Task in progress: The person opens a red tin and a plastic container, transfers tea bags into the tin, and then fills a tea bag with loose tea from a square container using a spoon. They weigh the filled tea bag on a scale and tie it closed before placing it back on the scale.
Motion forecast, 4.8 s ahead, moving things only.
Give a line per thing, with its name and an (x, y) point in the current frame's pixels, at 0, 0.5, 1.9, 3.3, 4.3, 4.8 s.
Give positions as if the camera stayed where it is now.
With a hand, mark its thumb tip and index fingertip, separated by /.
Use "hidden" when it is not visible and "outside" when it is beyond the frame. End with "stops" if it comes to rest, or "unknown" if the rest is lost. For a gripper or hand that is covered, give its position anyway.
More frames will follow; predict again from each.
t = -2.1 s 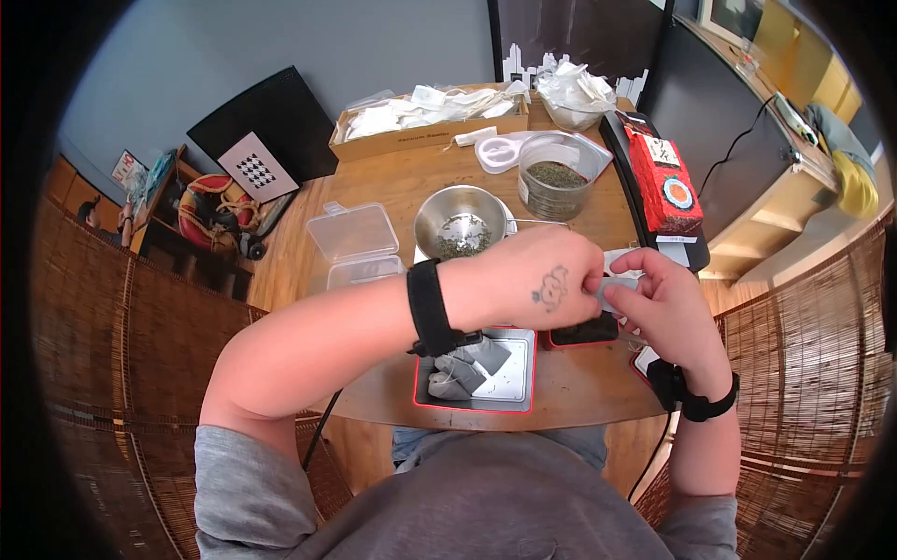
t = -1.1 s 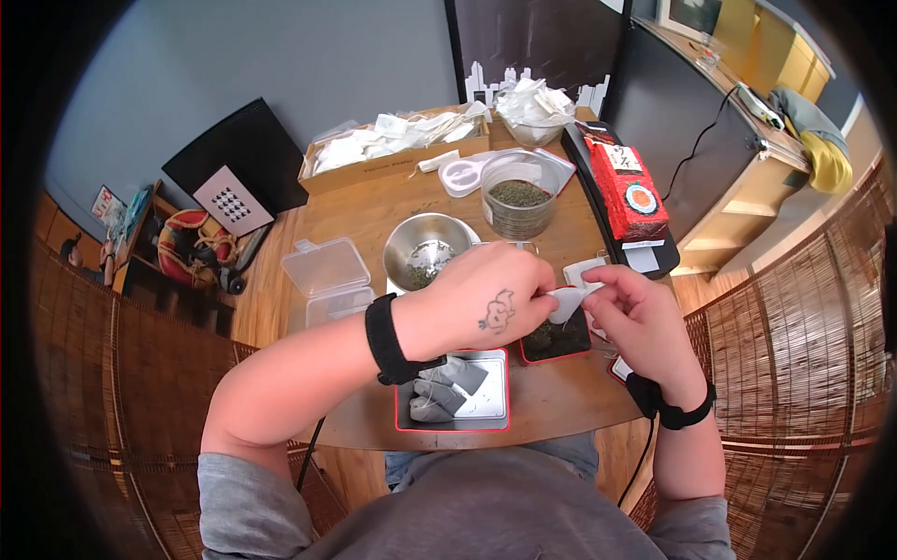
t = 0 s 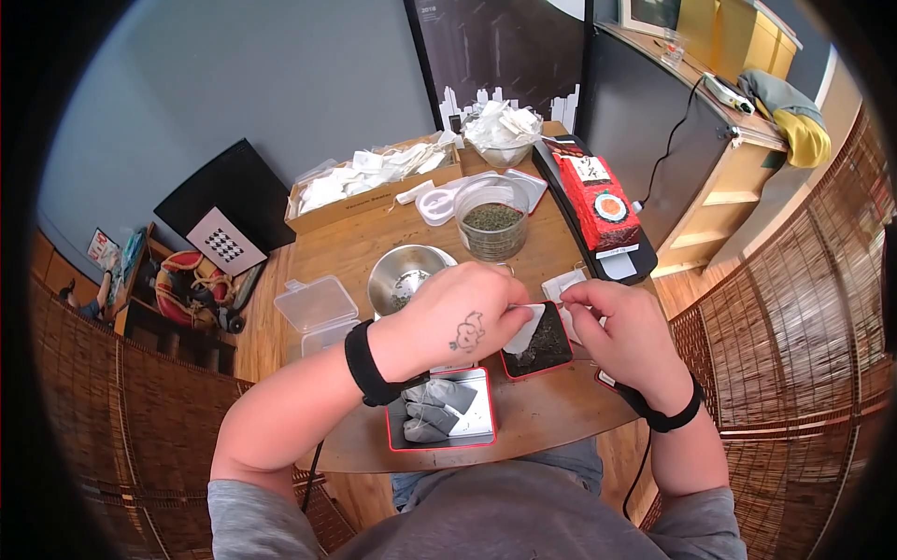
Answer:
white drawstring tea bag: (524, 329) (534, 336) (591, 296) hidden hidden hidden
white drawstring tea bag: hidden hidden hidden (394, 371) (544, 321) (551, 322)
left hand: (528, 319)/(517, 312) (536, 320)/(520, 319) (436, 311)/(446, 305) (417, 402)/(409, 338) (545, 335)/(545, 311) (538, 323)/(536, 316)
right hand: (575, 308)/(573, 303) (559, 322)/(555, 303) (614, 275)/(609, 254) (412, 358)/(412, 350) (563, 326)/(565, 315) (566, 315)/(570, 307)

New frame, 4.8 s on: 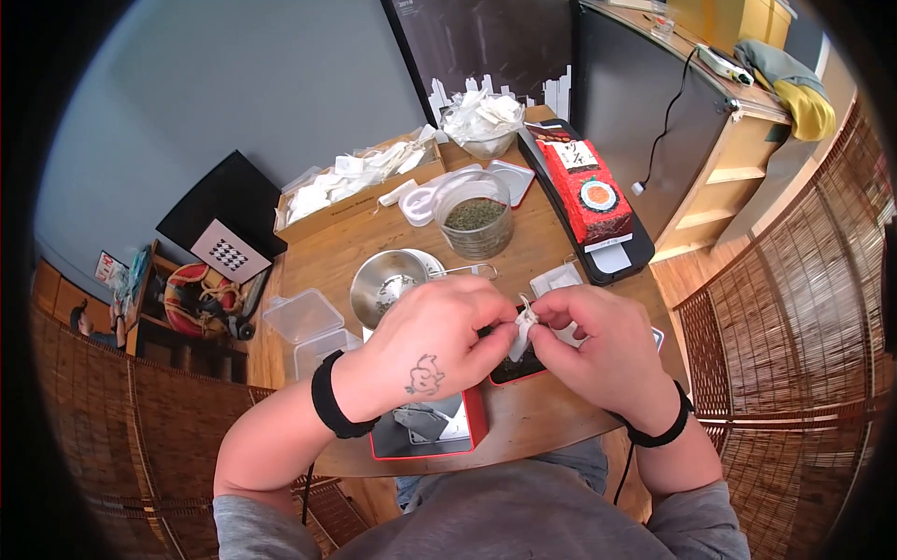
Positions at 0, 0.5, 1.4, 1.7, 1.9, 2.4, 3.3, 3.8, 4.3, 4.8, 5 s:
white drawstring tea bag: (521, 333) (505, 327) (503, 337) (503, 337) (508, 352) (516, 356) (505, 351) (512, 333) (519, 332) stops
left hand: (507, 335)/(505, 327) (485, 327)/(478, 324) (483, 338)/(479, 331) (482, 335)/(481, 327) (495, 349)/(503, 328) (501, 355)/(508, 341) (509, 311)/(491, 320) (513, 301)/(497, 314) (501, 324)/(501, 316) (498, 330)/(500, 323) (489, 318)/(494, 309)
right hand: (537, 326)/(543, 316) (540, 338)/(546, 323) (517, 355)/(522, 337) (524, 350)/(528, 340) (526, 350)/(530, 340) (534, 353)/(534, 346) (550, 371)/(533, 349) (536, 338)/(540, 328) (543, 333)/(544, 324) (542, 334)/(541, 323) (549, 331)/(547, 327)

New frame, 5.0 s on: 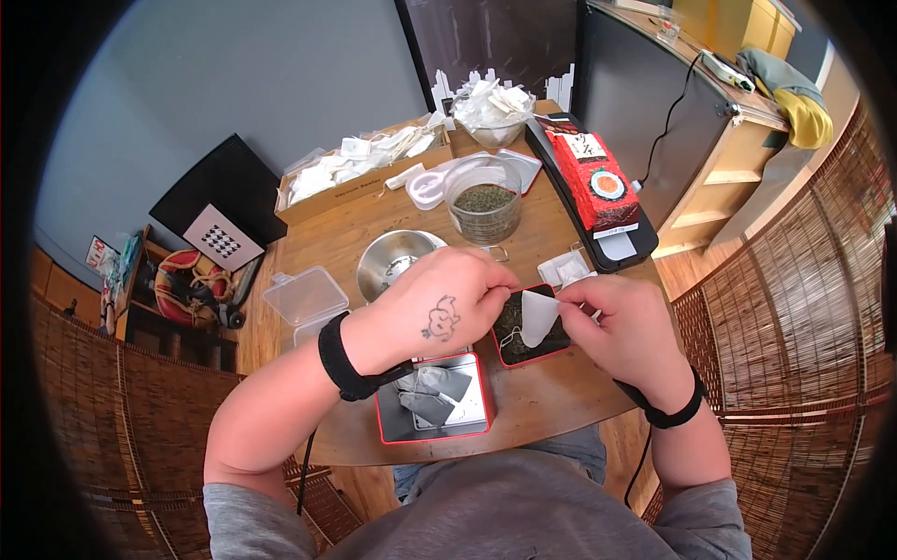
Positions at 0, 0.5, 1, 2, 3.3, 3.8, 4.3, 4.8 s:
white drawstring tea bag: (537, 316) (532, 326) (539, 316) (529, 300) hidden hidden hidden hidden
white drawstring tea bag: hidden hidden hidden hidden hidden hidden (386, 394) (486, 362)
left hand: (507, 295)/(511, 287) (522, 314)/(525, 300) (532, 304)/(523, 302) (525, 284)/(513, 284) (354, 424)/(352, 423) (340, 438)/(339, 438) (335, 444)/(334, 436) (474, 378)/(482, 309)
right hand: (567, 309)/(565, 305) (563, 308)/(559, 304) (568, 296)/(566, 287) (560, 324)/(558, 312) (433, 407)/(425, 389) (448, 409)/(448, 397) (417, 406)/(407, 388) (522, 366)/(505, 357)

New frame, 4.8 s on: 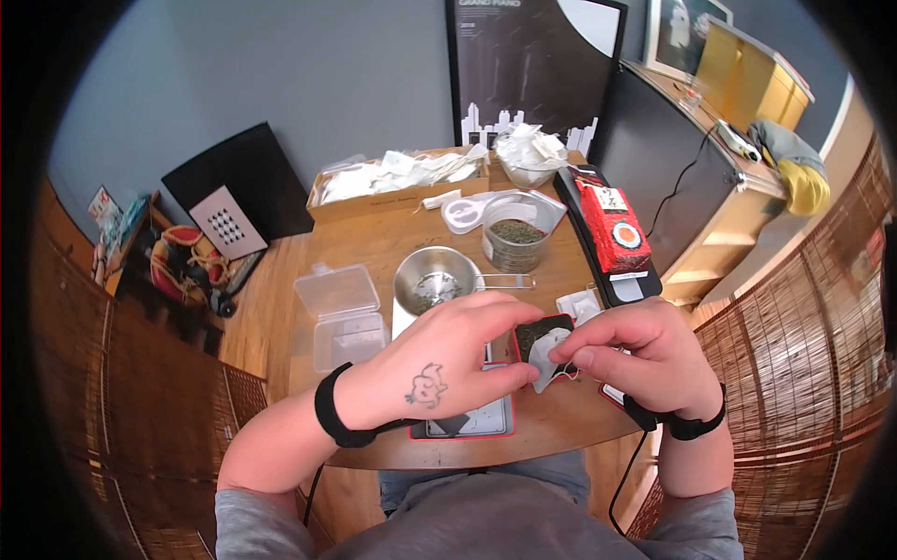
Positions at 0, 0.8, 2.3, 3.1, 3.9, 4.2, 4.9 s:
white drawstring tea bag: (548, 357) (586, 328) (581, 339) (599, 351) (588, 354) (573, 364) (570, 359)
left hand: (526, 375)/(540, 317) (584, 351)/(584, 323) (571, 336)/(584, 322) (581, 339)/(602, 327) (563, 351)/(583, 340) (557, 351)/(578, 342) (560, 344)/(572, 340)
right hand: (579, 361)/(564, 354) (615, 336)/(617, 325) (593, 340)/(598, 327) (605, 346)/(611, 331) (599, 364)/(600, 350) (592, 379)/(599, 369) (590, 367)/(585, 356)

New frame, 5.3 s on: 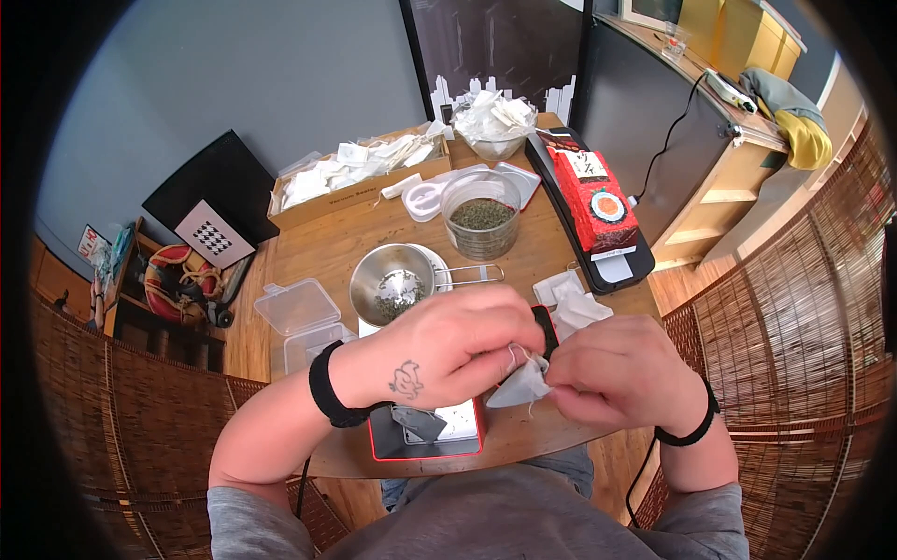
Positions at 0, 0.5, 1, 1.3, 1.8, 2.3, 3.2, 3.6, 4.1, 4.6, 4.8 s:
white drawstring tea bag: (520, 386) (534, 378) (532, 376) (534, 360) (566, 336) (539, 342) (490, 350) (509, 342) (523, 337) stops
left hand: (510, 359)/(535, 350) (520, 377)/(527, 363) (506, 377)/(508, 368) (525, 353)/(514, 348) (547, 300)/(545, 309) (519, 354)/(518, 329) (455, 317)/(464, 312) (457, 334)/(464, 319) (513, 329)/(505, 322) (519, 328)/(523, 312) (516, 326)/(509, 317)
right hand: (552, 393)/(557, 380) (560, 374)/(568, 367) (554, 382)/(572, 369) (575, 352)/(578, 339) (566, 360)/(569, 321) (546, 355)/(545, 336) (507, 363)/(511, 349) (527, 330)/(528, 324) (546, 325)/(547, 315) stops

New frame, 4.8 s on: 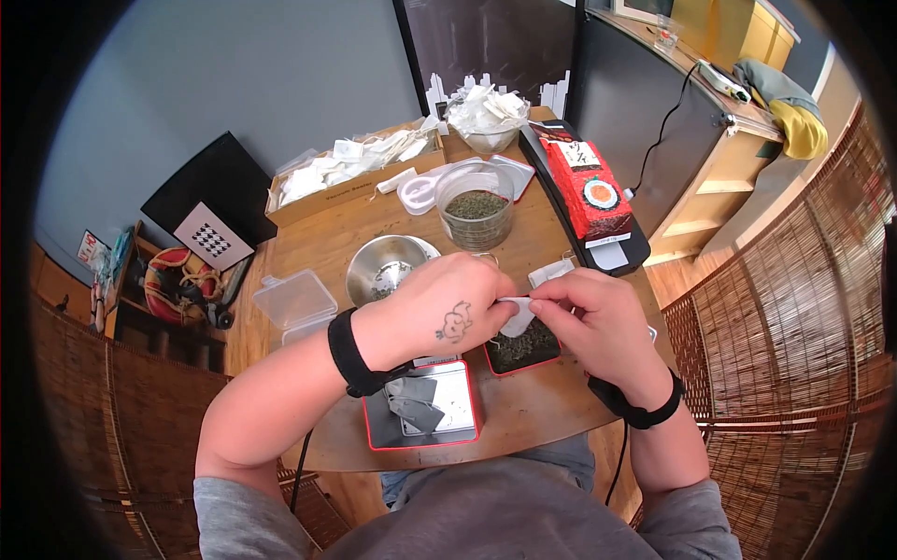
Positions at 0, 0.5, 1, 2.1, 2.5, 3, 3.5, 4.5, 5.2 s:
white drawstring tea bag: (516, 316) (517, 310) (525, 314) (517, 310) (511, 304) (509, 296) (511, 293) (529, 290) (583, 268)
left hand: (510, 311)/(503, 303) (509, 307)/(490, 312) (486, 323)/(478, 314) (510, 300)/(479, 306) (504, 296)/(475, 306) (505, 288)/(480, 306) (508, 284)/(476, 307) (518, 289)/(493, 298) (316, 400)/(326, 384)
right hand: (541, 311)/(540, 297) (541, 316)/(537, 291) (543, 303)/(548, 295) (548, 299)/(550, 291) (559, 296)/(549, 282) (517, 331)/(529, 313) (523, 338)/(512, 320) (540, 305)/(538, 266) (588, 283)/(581, 275)

